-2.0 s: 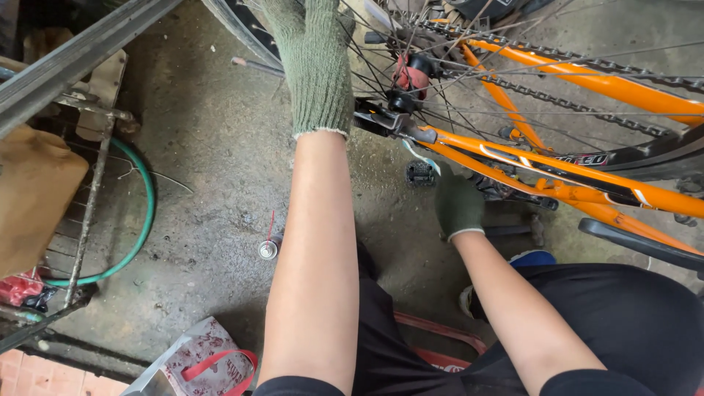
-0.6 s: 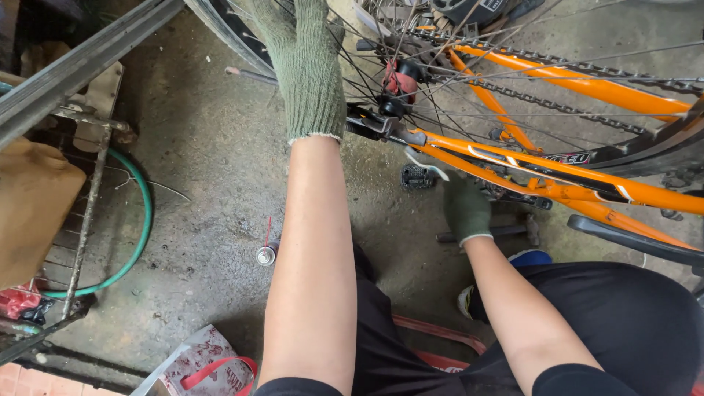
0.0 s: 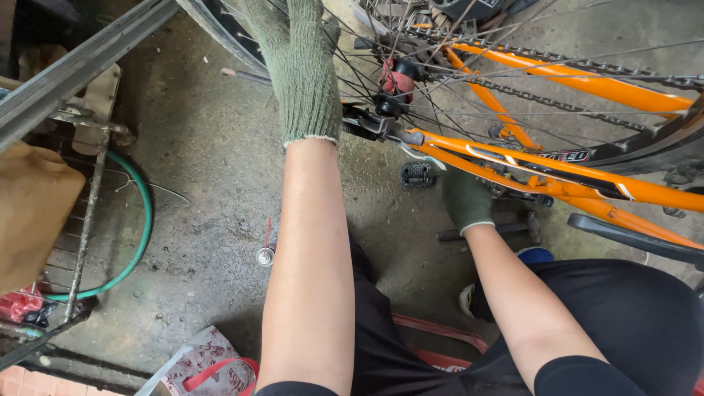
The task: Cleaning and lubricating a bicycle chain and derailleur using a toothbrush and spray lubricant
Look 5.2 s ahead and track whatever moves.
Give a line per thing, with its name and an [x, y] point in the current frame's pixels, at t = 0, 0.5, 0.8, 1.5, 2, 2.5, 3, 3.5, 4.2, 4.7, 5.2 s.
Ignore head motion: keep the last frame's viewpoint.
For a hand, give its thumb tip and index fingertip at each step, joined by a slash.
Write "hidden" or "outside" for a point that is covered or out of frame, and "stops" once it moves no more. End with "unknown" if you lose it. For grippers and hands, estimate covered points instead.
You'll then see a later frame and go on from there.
white and teal toothbrush: [427, 158] [431, 167] [438, 179] [392, 155] [398, 152] [403, 165] [383, 179] [379, 153] [379, 154] [380, 153] [369, 167]
left hand: [246, 141]/[215, 115] [304, 44]/[254, 17] [317, 3]/outside outside outside outside outside outside outside outside outside
right hand: [445, 172]/[450, 169] [439, 178]/[445, 177] [447, 197]/[454, 198] [401, 152]/[386, 167] [407, 156]/[408, 175] [408, 178]/[410, 174] [394, 200]/[390, 206] [384, 163]/[380, 177] [383, 161]/[379, 180] [383, 161]/[379, 176] [377, 182]/[372, 199]

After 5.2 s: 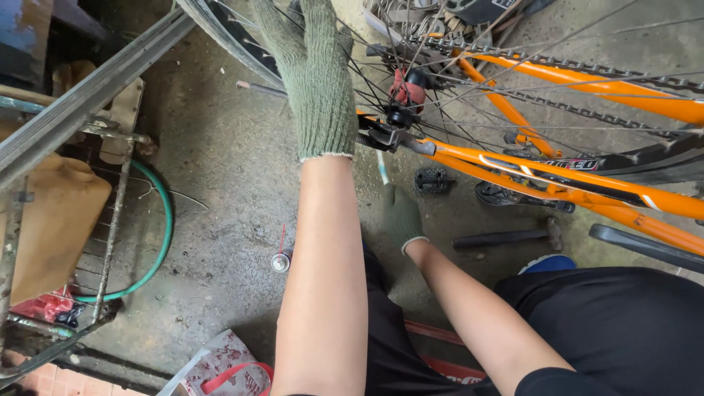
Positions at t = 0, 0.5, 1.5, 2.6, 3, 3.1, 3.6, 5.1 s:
white and teal toothbrush: [383, 169] [378, 160] [426, 181] [429, 164] [439, 178] [414, 184] [462, 179] [443, 166]
left hand: outside [317, 0]/outside [280, 7]/[266, 3] [281, 16]/[274, 21] [274, 19]/[281, 23] [277, 19]/[275, 25] [277, 18]/[280, 23] [277, 20]/[271, 22]
right hand: [391, 185]/[386, 202] [382, 169]/[369, 186] [446, 199]/[444, 200] [443, 177]/[438, 176] [449, 195]/[451, 193] [433, 197]/[438, 197] [473, 194]/[474, 188] [442, 168]/[446, 176]

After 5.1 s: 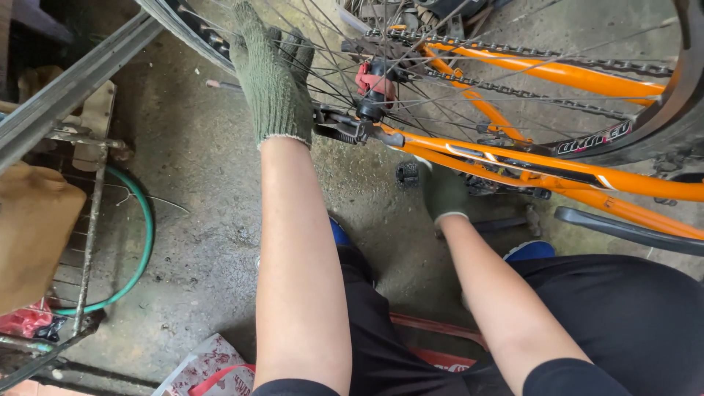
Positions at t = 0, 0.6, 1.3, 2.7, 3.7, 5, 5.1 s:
white and teal toothbrush: [424, 162] [405, 164] [386, 158] [416, 167] [406, 162] [402, 155] [414, 161]
left hand: [242, 18]/[240, 22] [245, 16]/[252, 16] [246, 17]/[251, 18] [244, 24]/[249, 34] [239, 20]/[246, 24] stops
right hand: [422, 163]/[426, 171] [410, 176]/[414, 181] [390, 170]/[393, 188] [427, 182]/[431, 192] [412, 166]/[403, 184] [411, 166]/[417, 168] [427, 172]/[431, 183]

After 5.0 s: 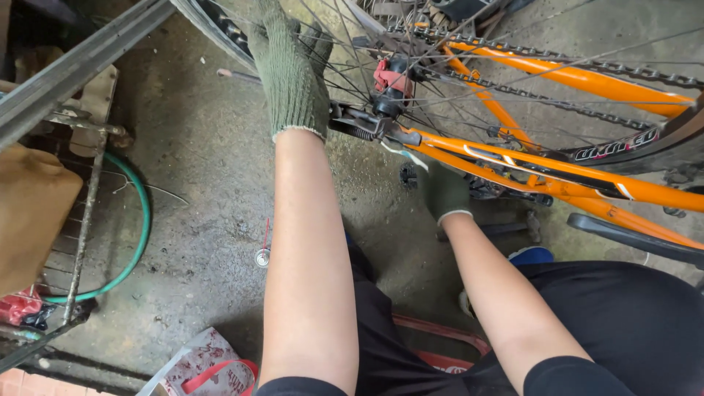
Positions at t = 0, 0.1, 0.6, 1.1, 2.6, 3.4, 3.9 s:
white and teal toothbrush: [408, 155] [420, 162] [405, 159] [447, 178] [424, 186] [388, 165] [391, 160]
right hand: [417, 167]/[423, 170] [432, 173]/[435, 185] [415, 171]/[422, 177] [458, 194]/[461, 199] [436, 208]/[438, 208] [395, 187]/[396, 186] [390, 181]/[392, 195]

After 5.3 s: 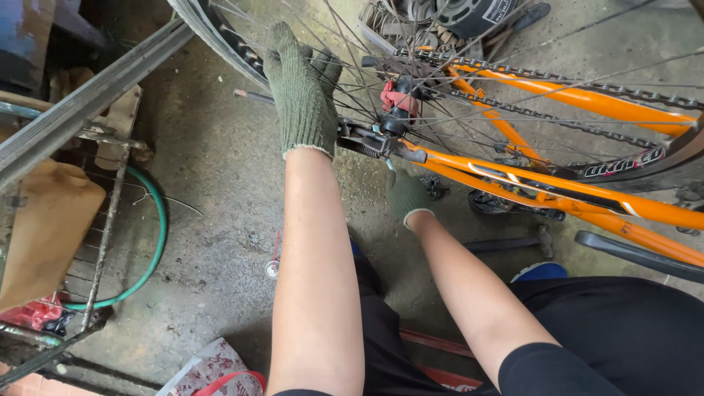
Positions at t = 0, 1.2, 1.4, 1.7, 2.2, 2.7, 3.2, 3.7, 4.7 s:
white and teal toothbrush: [389, 164] [379, 159] [378, 160] [375, 157] [375, 181] [386, 172] [381, 160] [381, 168] [393, 179]
left hand: [278, 32]/[282, 36] [273, 25]/[271, 32] [275, 28]/[278, 34] [276, 33]/[276, 40] [272, 31]/[273, 41] [273, 32]/[273, 40] [272, 33]/[269, 41] [274, 33]/[272, 43] [313, 31]/outside
right hand: [390, 173]/[393, 183] [381, 167]/[383, 183] [379, 164]/[381, 176] [373, 158]/[375, 171] [384, 207]/[384, 209] [385, 186]/[388, 196] [378, 167]/[384, 177] [383, 188]/[385, 190] [402, 201]/[404, 216]

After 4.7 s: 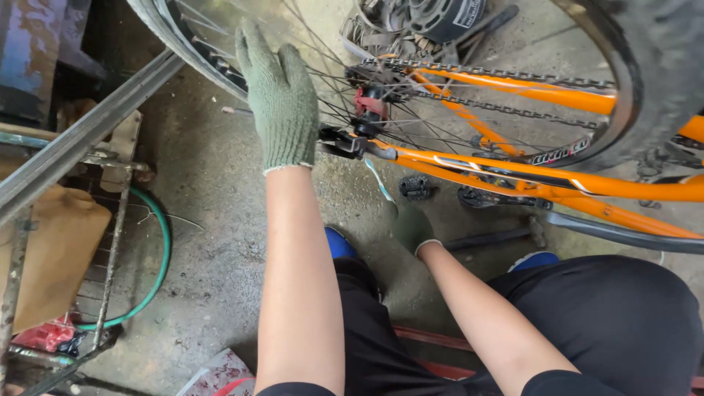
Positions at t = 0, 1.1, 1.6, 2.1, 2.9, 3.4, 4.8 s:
white and teal toothbrush: [380, 181] [403, 200] [385, 170] [406, 179] [418, 182] [427, 181] [433, 182]
bicycle rear wheel: [372, 105] [385, 116] [369, 113] stops
left hand: [284, 49]/[247, 23] [359, 98]/[308, 48] [359, 97]/[310, 48] [355, 89]/[303, 46] [356, 87]/[295, 45] [354, 89]/[297, 48] [356, 89]/[302, 50]
right hand: [389, 201]/[393, 216] [418, 220]/[422, 222] [393, 189]/[399, 189] [412, 200]/[417, 194] [425, 208]/[431, 207] [431, 200]/[437, 202] [431, 202]/[431, 196]

